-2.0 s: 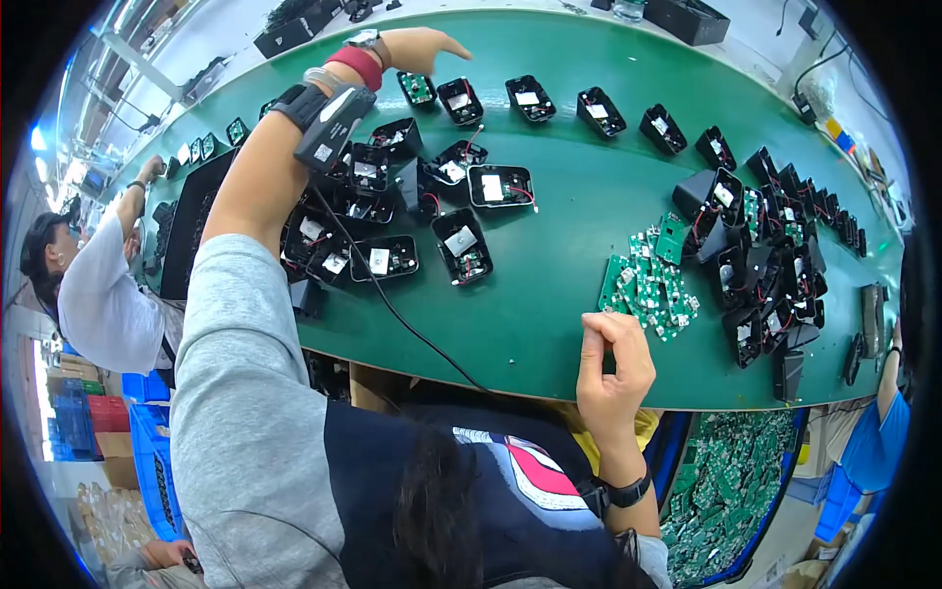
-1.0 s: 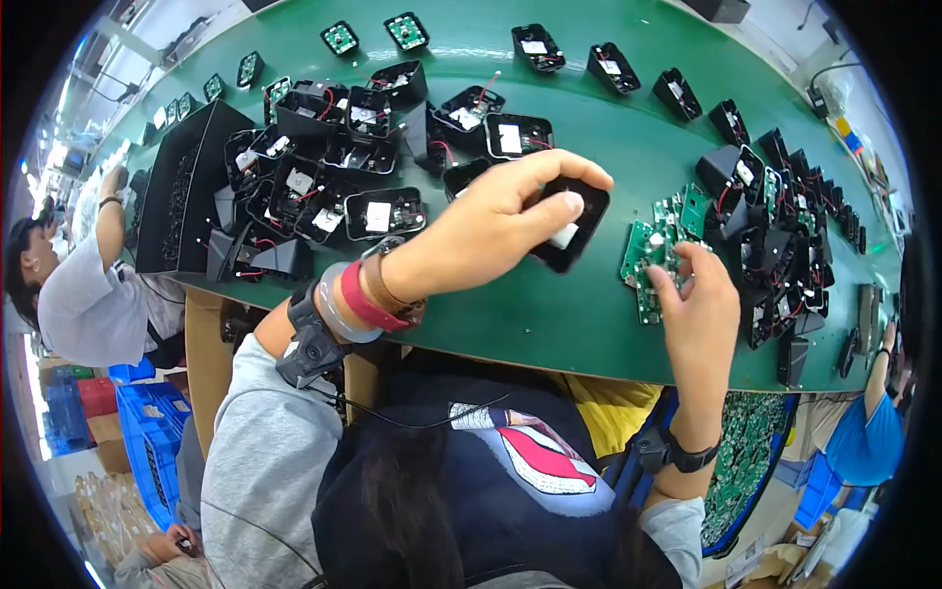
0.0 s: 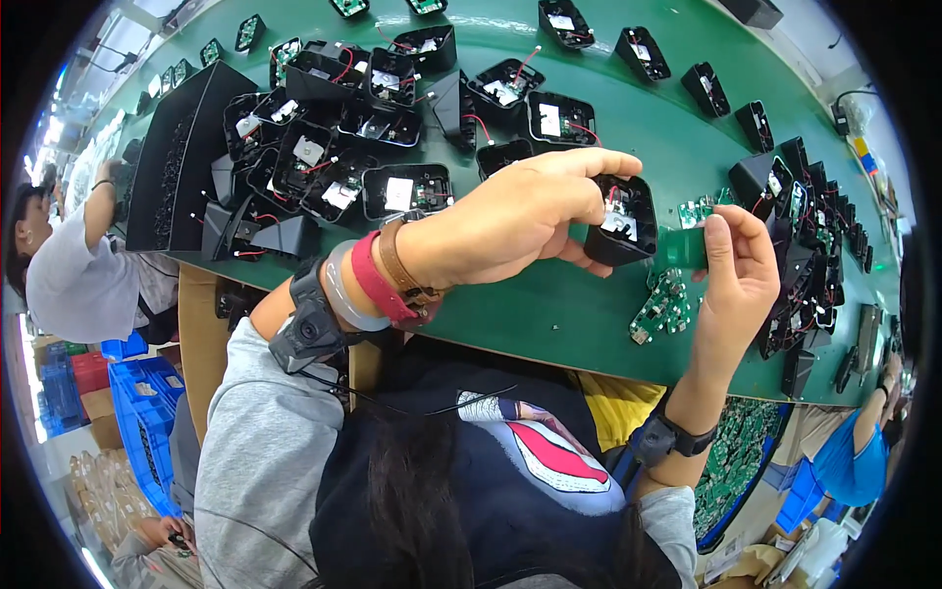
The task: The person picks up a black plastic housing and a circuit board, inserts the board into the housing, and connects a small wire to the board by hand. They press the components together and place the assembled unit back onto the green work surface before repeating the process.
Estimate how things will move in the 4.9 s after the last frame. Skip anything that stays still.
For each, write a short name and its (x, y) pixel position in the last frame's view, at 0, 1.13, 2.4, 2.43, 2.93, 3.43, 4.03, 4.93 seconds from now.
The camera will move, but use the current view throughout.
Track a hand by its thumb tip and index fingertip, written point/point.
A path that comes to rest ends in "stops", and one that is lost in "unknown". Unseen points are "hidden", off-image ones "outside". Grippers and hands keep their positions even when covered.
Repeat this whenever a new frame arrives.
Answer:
black plastic housing: (620, 221) (608, 245) (613, 229) (613, 229) (602, 236) (616, 234) (614, 240) (612, 259)
green circuit board: (681, 247) (694, 263) (671, 240) (671, 240) (640, 244) (629, 234) (624, 241) (621, 257)
left hand: (608, 207)/(643, 178) (634, 241)/(638, 233) (629, 250)/(640, 237) (629, 250)/(639, 238) (616, 233)/(641, 223) (630, 280)/(647, 185) (619, 295)/(651, 195) (606, 285)/(660, 195)
right hand: (717, 221)/(719, 212) (695, 281)/(708, 228) (687, 247)/(675, 215) (690, 246)/(678, 214) (662, 247)/(659, 224) (650, 246)/(658, 225) (657, 250)/(660, 235) (645, 258)/(685, 217)

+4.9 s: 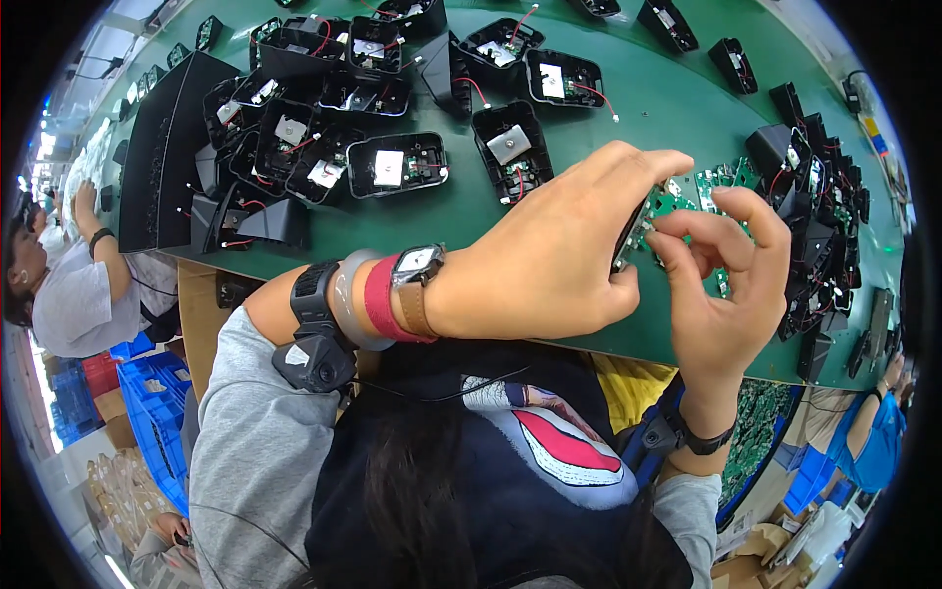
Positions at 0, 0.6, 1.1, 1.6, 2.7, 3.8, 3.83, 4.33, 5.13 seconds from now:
black plastic housing: (627, 233) (621, 242) (631, 250) (645, 248) (653, 223) (659, 196) (661, 199) outside hidden
green circuit board: (637, 231) (634, 233) (654, 241) (663, 249) (665, 236) (652, 182) (655, 184) hidden hidden
black plastic housing: (667, 25) (667, 25) (667, 25) (667, 25) (667, 25) (667, 25) (667, 25) (667, 25) (686, 27)
left hand: (621, 262)/(679, 163) (618, 253)/(677, 163) (616, 266)/(705, 194) (631, 283)/(708, 200) (664, 319)/(688, 153) (627, 221)/(659, 118) (623, 224)/(651, 121) outside (502, 2)/outside
right hand: (663, 232)/(708, 188) (656, 230)/(706, 192) (646, 249)/(684, 176) (655, 269)/(669, 195) (663, 213)/(676, 181) (621, 224)/(670, 147) (620, 228)/(673, 148) (646, 297)/(656, 255) (633, 50)/(665, 11)

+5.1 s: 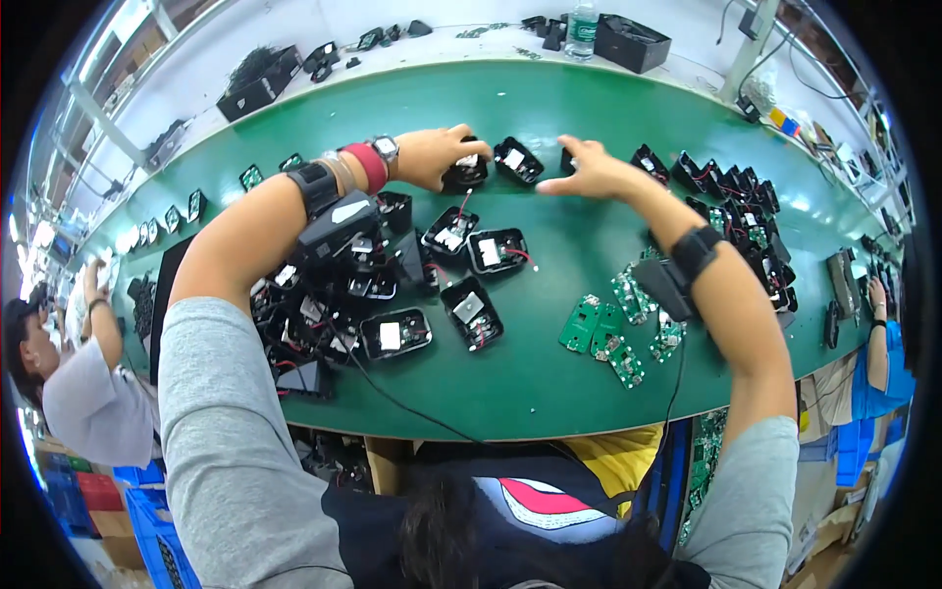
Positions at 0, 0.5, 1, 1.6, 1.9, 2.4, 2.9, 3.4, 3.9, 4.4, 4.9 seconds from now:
black plastic housing: (465, 165) (497, 176) (289, 491) hidden hidden hidden hidden hidden hidden hidden hidden
black plastic housing: (517, 161) (536, 147) (386, 533) hidden hidden hidden hidden hidden hidden hidden hidden
black plastic housing: (574, 159) (558, 151) (372, 531) hidden hidden hidden hidden hidden hidden hidden hidden
black plastic housing: (651, 165) (651, 165) (651, 165) (651, 165) (651, 165) (628, 170) (626, 220) (614, 319) (563, 292) (555, 279) (543, 283)
left hand: (440, 181)/(490, 158) (459, 181)/(521, 159) (300, 509)/(291, 460) (299, 480)/(281, 439) (454, 267)/(488, 215) (630, 181)/(631, 156) (620, 218)/(645, 207) (584, 344)/(600, 334) (578, 332)/(576, 315) (575, 317)/(576, 304) (573, 328)/(581, 306)
right hand: (542, 194)/(562, 142) (543, 185)/(551, 140) (420, 530)/(374, 507) (358, 461)/(345, 453) (380, 479)/(347, 454) (605, 468)/(606, 443) (654, 302)/(663, 286) (638, 290)/(647, 267) (592, 318)/(584, 295) (642, 279)/(632, 279) (624, 281)/(596, 278)

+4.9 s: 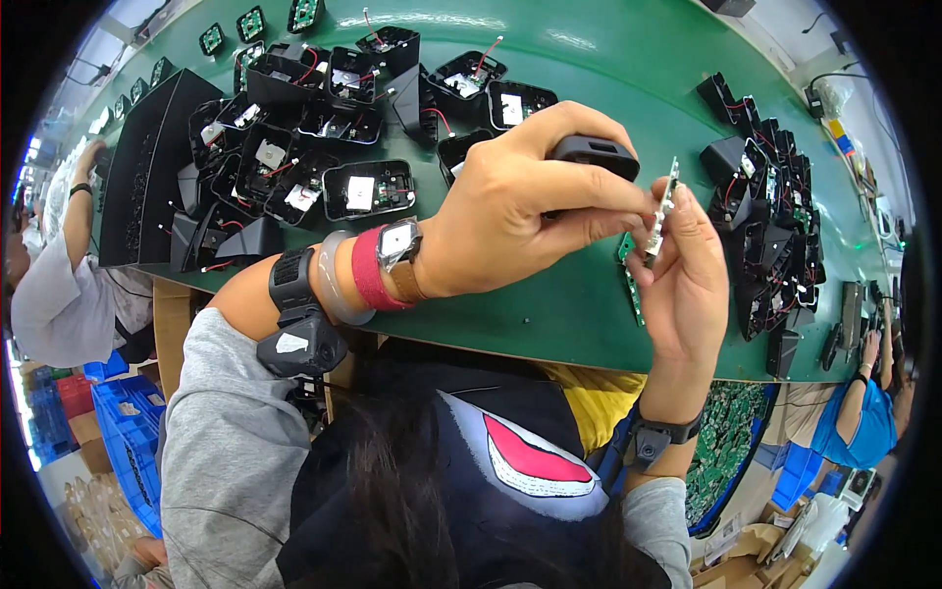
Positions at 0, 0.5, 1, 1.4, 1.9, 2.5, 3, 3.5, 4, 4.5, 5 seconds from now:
black plastic housing: (595, 159) (591, 164) (596, 182) (599, 204) (598, 219) (598, 227) (601, 242) (608, 225) (609, 230) (616, 252) (626, 248)
green circuit board: (664, 211) (623, 179) (597, 210) (614, 206) (610, 220) (609, 223) (612, 227) (619, 219) (624, 215) (640, 241) (646, 250)
left hand: (620, 230)/(640, 204) (602, 209)/(639, 131) (598, 185)/(615, 127) (650, 265)/(649, 147) (601, 266)/(632, 157) (596, 263)/(647, 167) (586, 259)/(648, 170) (582, 251)/(643, 180) (584, 251)/(638, 181) (595, 273)/(657, 205) (617, 325)/(659, 206)
right hand: (689, 196)/(655, 180) (638, 202)/(614, 223) (619, 223)/(639, 190) (644, 191)/(661, 175) (634, 229)/(641, 216) (629, 241)/(690, 204) (630, 247)/(673, 200) (633, 232)/(674, 190) (627, 232)/(680, 186) (618, 262)/(657, 225) (661, 242)/(663, 229)

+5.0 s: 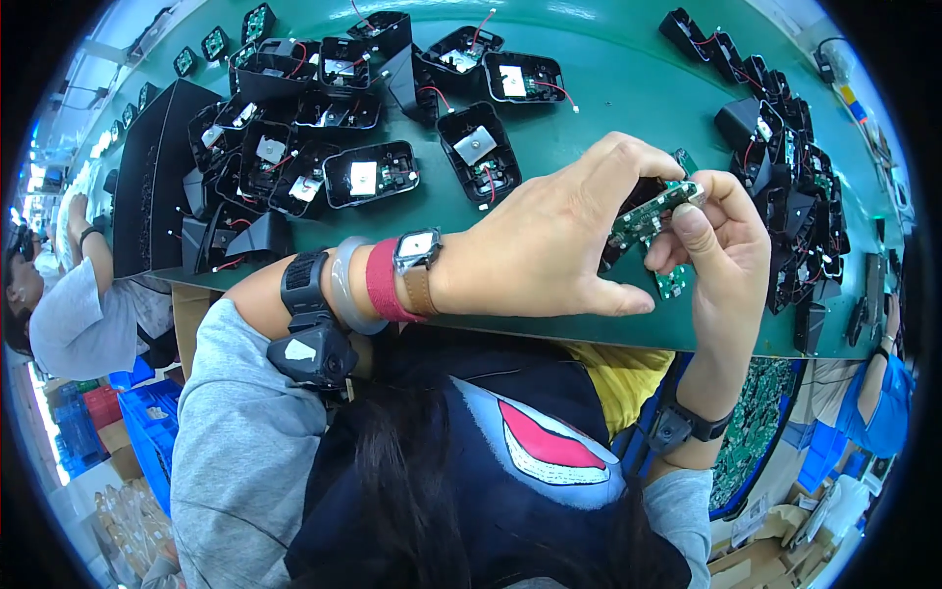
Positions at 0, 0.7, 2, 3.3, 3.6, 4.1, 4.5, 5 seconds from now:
black plastic housing: (636, 214) (625, 201) outside outside stops
green circuit board: (656, 214) (624, 191) outside outside stops
black plastic housing: (684, 34) (684, 34) (684, 34) (601, 190) (647, 131) (630, 224) (618, 181) (609, 185)
green circuit board: hidden hidden hidden (706, 165) (722, 161) (721, 189) (668, 204) (627, 175)
left hand: (637, 299)/(672, 169) (611, 226)/(660, 147) outside (649, 187)/(669, 182) (715, 113)/(696, 105) (691, 191)/(689, 184) (630, 207)/(652, 191) (644, 233)/(660, 129)
right hand: (677, 208)/(678, 195) (624, 192)/(654, 152) (694, 319)/(698, 307) (724, 181)/(724, 178) (745, 182)/(735, 172) (739, 209)/(722, 186) (699, 214)/(690, 193) (653, 217)/(654, 196)

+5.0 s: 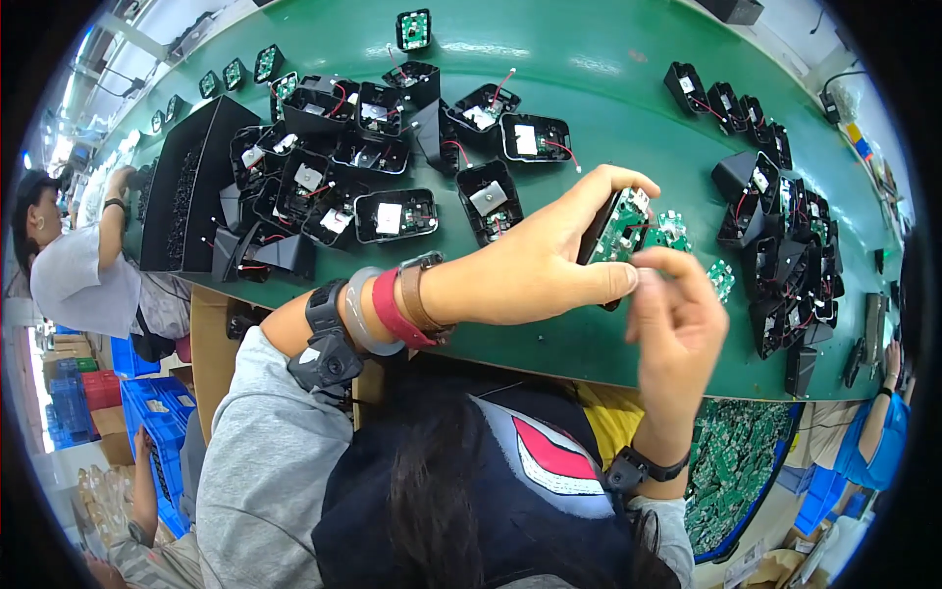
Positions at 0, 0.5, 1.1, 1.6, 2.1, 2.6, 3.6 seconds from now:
black plastic housing: (608, 240) (606, 250) (617, 263) (621, 266) (619, 273) (624, 273) (621, 249)
green circuit board: (623, 233) (619, 242) (633, 263) (633, 265) (629, 261) (636, 273) (639, 252)
left hand: (634, 284)/(656, 191) (619, 292)/(646, 218) (626, 325)/(658, 233) (627, 310)/(659, 218) (603, 301)/(652, 223) (625, 322)/(660, 233) (638, 318)/(667, 194)
right hand: (644, 270)/(647, 251) (632, 257)/(632, 239) (649, 275)/(657, 263) (649, 279)/(685, 253) (637, 283)/(634, 242) (646, 283)/(677, 224) (662, 274)/(676, 210)

